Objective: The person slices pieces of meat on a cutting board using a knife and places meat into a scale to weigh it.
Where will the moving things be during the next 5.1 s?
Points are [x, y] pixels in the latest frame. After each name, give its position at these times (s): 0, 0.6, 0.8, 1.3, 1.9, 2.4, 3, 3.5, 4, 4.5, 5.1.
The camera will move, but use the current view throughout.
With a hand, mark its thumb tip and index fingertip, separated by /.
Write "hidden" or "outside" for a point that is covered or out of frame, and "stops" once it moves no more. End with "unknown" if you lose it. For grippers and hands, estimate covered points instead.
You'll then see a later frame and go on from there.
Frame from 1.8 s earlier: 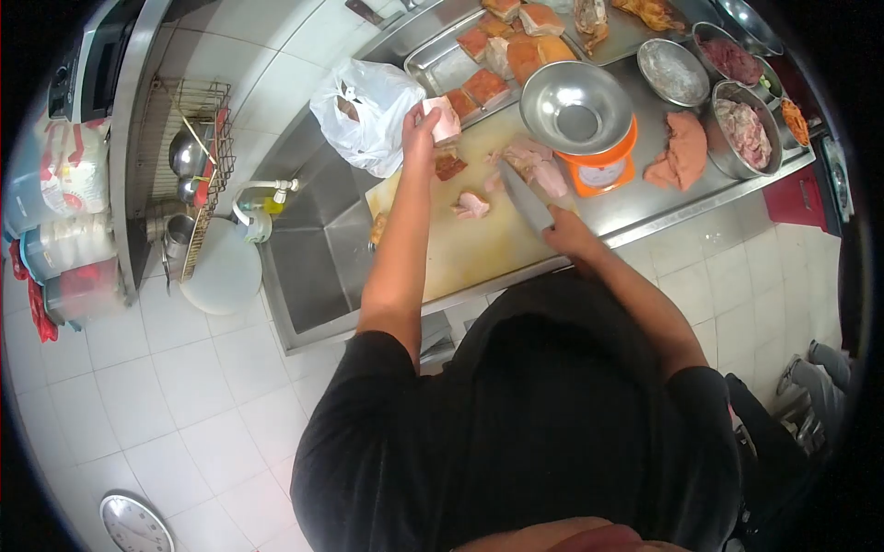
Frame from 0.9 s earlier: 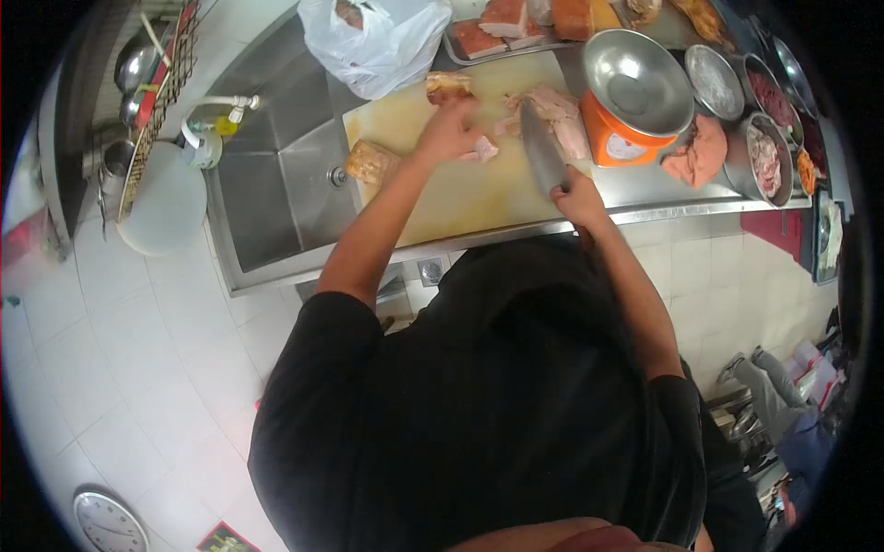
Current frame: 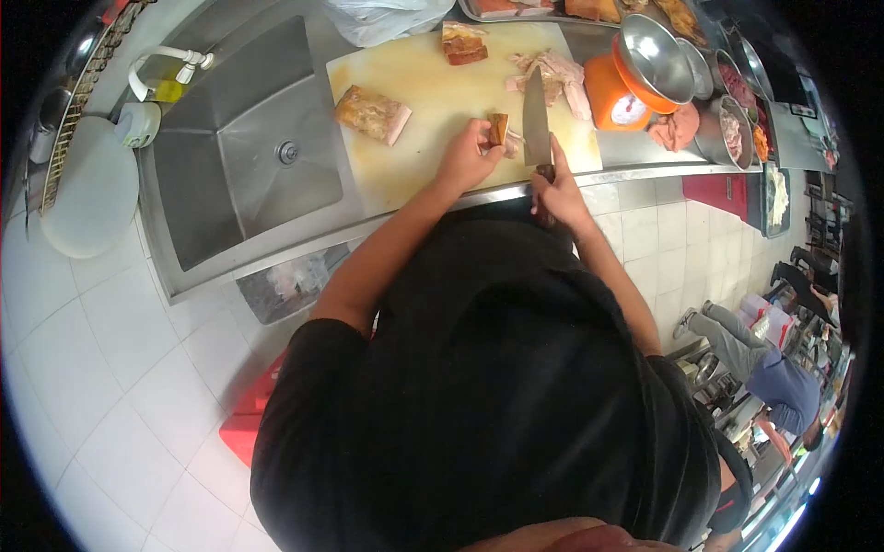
large kitchen knife: [537, 127] [519, 99] [507, 109] [540, 78] [498, 107] [509, 110] [498, 92] [510, 114] [519, 113] [517, 123] [526, 113]
small smoked pork piece: [500, 131] [498, 131] [497, 132] [502, 131] [500, 125] [490, 125] [494, 130] [490, 131] [487, 131] [434, 45] [405, 45]
left hand: [501, 149]/[489, 125] [502, 143]/[490, 115] [502, 145]/[489, 119] [502, 143]/[488, 118] [503, 135]/[490, 113] [501, 130]/[490, 116] [498, 127]/[489, 117] [503, 132]/[492, 121] [489, 128]/[479, 117] [444, 50]/[427, 36] [358, 90]/[349, 80]
right hand: [533, 177]/[544, 143] [529, 160]/[540, 116] [522, 165]/[527, 123] [539, 152]/[555, 111] [528, 160]/[519, 119] [524, 157]/[529, 115] [517, 155]/[521, 112] [527, 161]/[531, 122] [542, 162]/[541, 120] [541, 168]/[539, 128] [552, 159]/[550, 120]

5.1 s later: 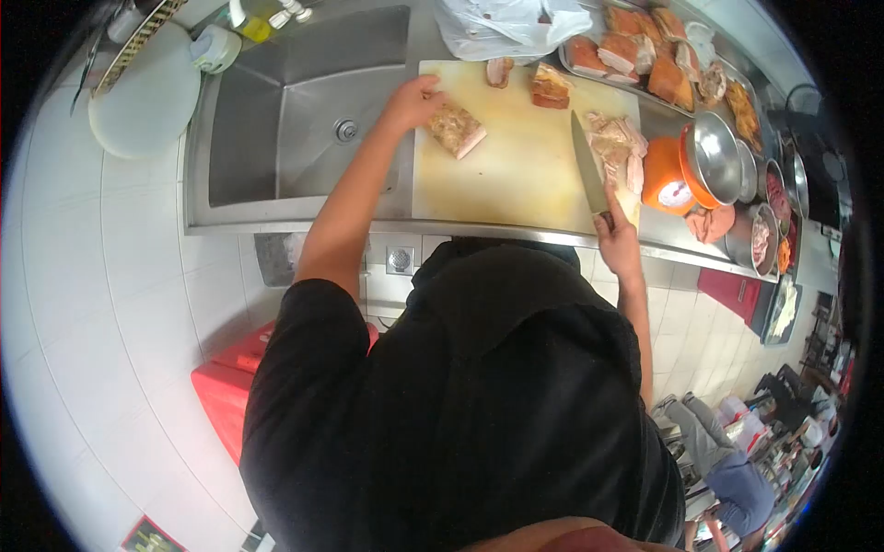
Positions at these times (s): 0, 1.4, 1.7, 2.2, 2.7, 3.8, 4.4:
large kitchen knife: [590, 171] [595, 210] [594, 198] [622, 211] [626, 220] stops
large smoked pork slab: [453, 127] [557, 212] [570, 223] [605, 215] [676, 225] [638, 226] [639, 214]
left hand: [445, 97]/[438, 84] [520, 211]/[540, 183] [513, 228]/[540, 186] [535, 204]/[544, 160] [589, 189]/[583, 144] [565, 197]/[551, 157] [562, 184]/[544, 144]
right hand: [599, 219]/[608, 183] [592, 253]/[608, 224] [597, 238]/[611, 207] [622, 256]/[630, 223] stops

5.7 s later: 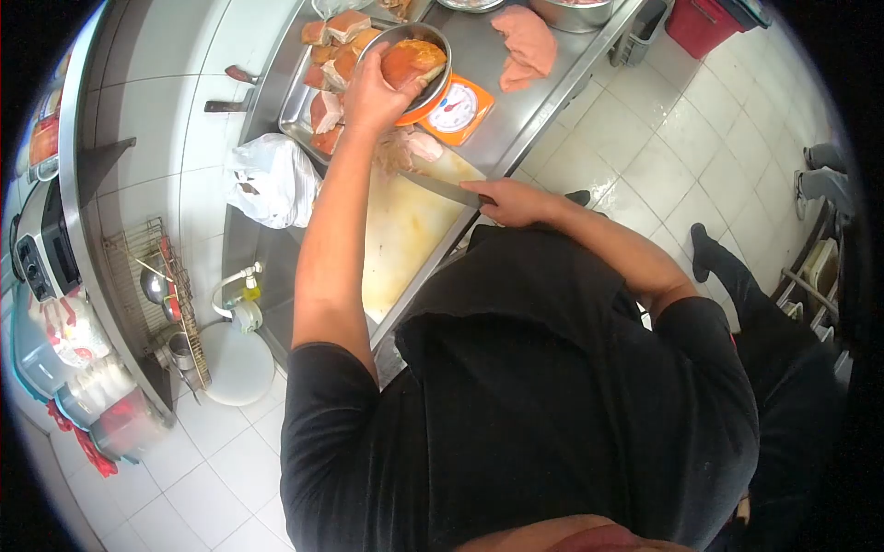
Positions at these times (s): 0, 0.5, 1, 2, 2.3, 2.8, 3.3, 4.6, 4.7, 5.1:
large kitchen knife: [445, 189] [444, 195] [441, 196] [417, 236] [406, 230] [406, 185] [370, 225] [345, 232] stops
large smoked pork slab: [412, 65] [416, 64] [416, 64] [413, 62] [380, 67] [367, 220] [373, 244] stops
left hand: [421, 81]/[385, 46] [424, 84]/[388, 40] [424, 86]/[390, 40] [422, 84]/[383, 37] [382, 78]/[341, 40] [379, 234]/[340, 217] [357, 262]/[339, 258] [369, 242]/[357, 236] stops
right hand: [485, 211]/[459, 186] [484, 212]/[458, 192] [484, 211]/[456, 192] [459, 238]/[431, 235] [440, 227]/[416, 223] [440, 195]/[440, 186] [398, 229]/[372, 211] [372, 234]/[347, 221] stops

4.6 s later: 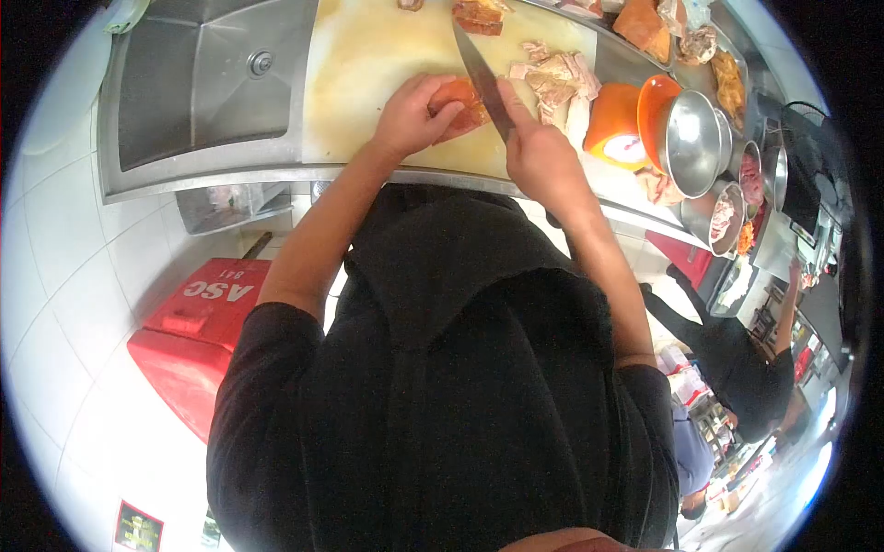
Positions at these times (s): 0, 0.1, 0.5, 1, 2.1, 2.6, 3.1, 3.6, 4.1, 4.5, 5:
large kitchen knife: [485, 83] [479, 89] [476, 89] [475, 90] [462, 83] [474, 100] [466, 88] [473, 91] [550, 141] [549, 163] [575, 184]
large smoked pork slab: [459, 108] [455, 108] [453, 109] [449, 110] [458, 111] [453, 113] [460, 111] [466, 112] [447, 125] [466, 140] [456, 125]
pork end slice with orange rind: hidden hidden hidden hidden hidden hidden hidden [494, 98] [521, 78] [502, 88] [502, 88]
left hand: [459, 107]/[453, 81] [458, 106]/[451, 82] [458, 107]/[453, 84] [431, 86]/[428, 65] [472, 125]/[460, 90] [467, 132]/[454, 91] [469, 132]/[458, 87] [471, 134]/[463, 88] [457, 132]/[430, 94] [458, 164]/[467, 114] [470, 130]/[454, 87]
right hand: [518, 138]/[507, 83] [513, 142]/[499, 87] [514, 140]/[496, 87] [510, 138]/[494, 88] [487, 115]/[465, 70] [508, 140]/[482, 88] [502, 139]/[480, 82] [500, 155]/[489, 96] [559, 190]/[569, 141] [561, 207]/[567, 163] [579, 223]/[590, 187]

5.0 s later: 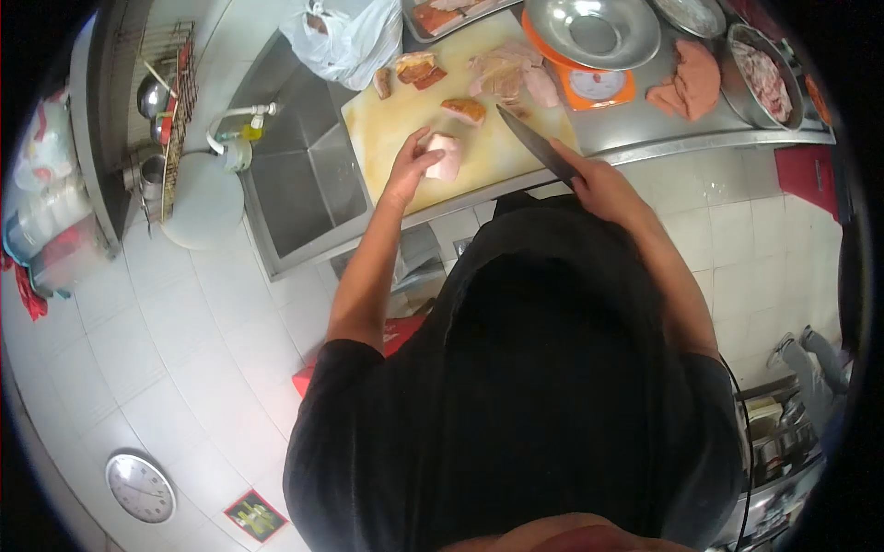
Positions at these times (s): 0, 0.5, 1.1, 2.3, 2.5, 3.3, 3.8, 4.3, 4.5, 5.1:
large kitchen knife: [539, 145] [565, 149] [593, 160] [575, 166] [571, 164] [506, 156] [424, 145] [390, 153] stops
large smoked pork slab: [442, 156] [479, 23] [604, 24] [611, 30] [600, 30] [403, 145] [396, 167] stops
left hand: [441, 155]/[431, 132] [479, 18]/outside [609, 40]/outside [622, 50]/outside [615, 35]/outside [406, 148]/[383, 126] [407, 190]/[383, 166] [412, 189]/[384, 161] stops
right hand: [578, 179]/[554, 138] [602, 192]/[581, 146] [619, 208]/[607, 159] [608, 211]/[589, 164] [605, 211]/[587, 165] [537, 182]/[512, 139] [446, 173]/[445, 137] [414, 175]/[420, 168] [417, 174]/[418, 165] [410, 167]/[414, 159]

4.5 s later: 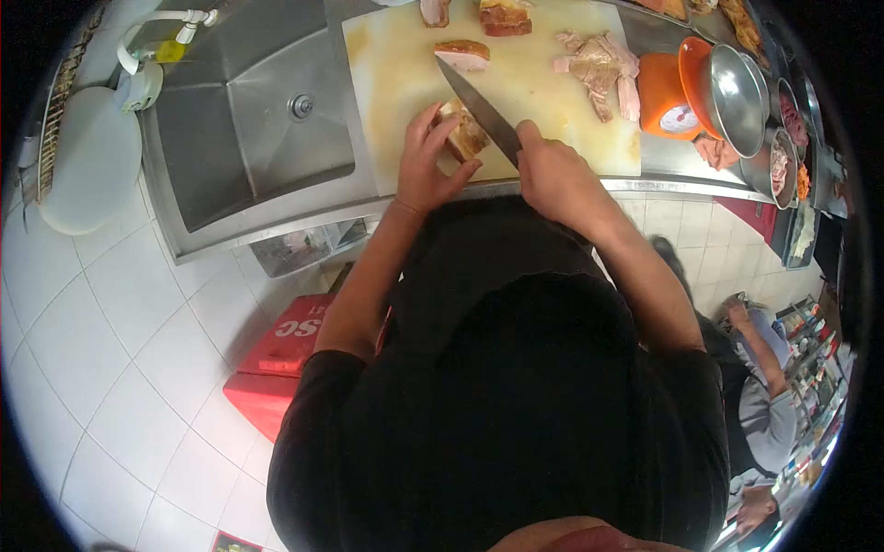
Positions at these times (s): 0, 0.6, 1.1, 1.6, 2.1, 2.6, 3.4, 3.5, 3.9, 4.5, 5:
right hand: [532, 159]/[530, 146] [527, 148]/[529, 136] [526, 133]/[533, 123] [514, 142]/[511, 126] [518, 149]/[511, 131] [523, 170]/[519, 150] [546, 179]/[544, 164] [545, 183]/[541, 167] [542, 178]/[537, 160] [513, 167]/[511, 151] [518, 167]/[513, 150]

